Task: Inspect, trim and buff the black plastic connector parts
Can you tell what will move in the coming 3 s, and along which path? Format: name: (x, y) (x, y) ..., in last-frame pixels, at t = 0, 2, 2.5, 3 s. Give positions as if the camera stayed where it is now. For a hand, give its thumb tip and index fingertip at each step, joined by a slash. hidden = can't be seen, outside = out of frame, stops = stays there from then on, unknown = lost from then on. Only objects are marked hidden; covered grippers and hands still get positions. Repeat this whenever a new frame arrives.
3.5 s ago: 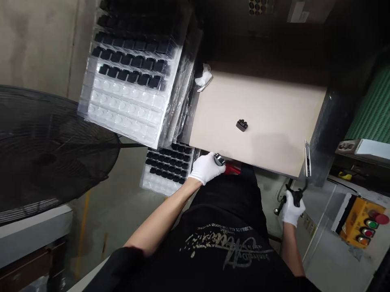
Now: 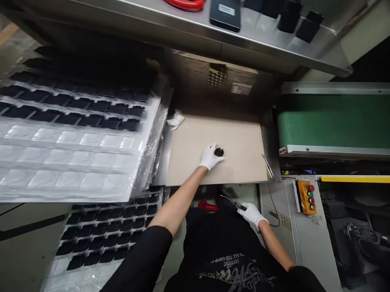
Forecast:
black plastic connector part: (219, 152) hidden (61, 263) (61, 263)
black air blow gun: (239, 207) (207, 234) (213, 244) (213, 244)
right hand: (240, 212)/(241, 213) (201, 242)/(207, 234) (208, 251)/(212, 242) (208, 247)/(210, 237)

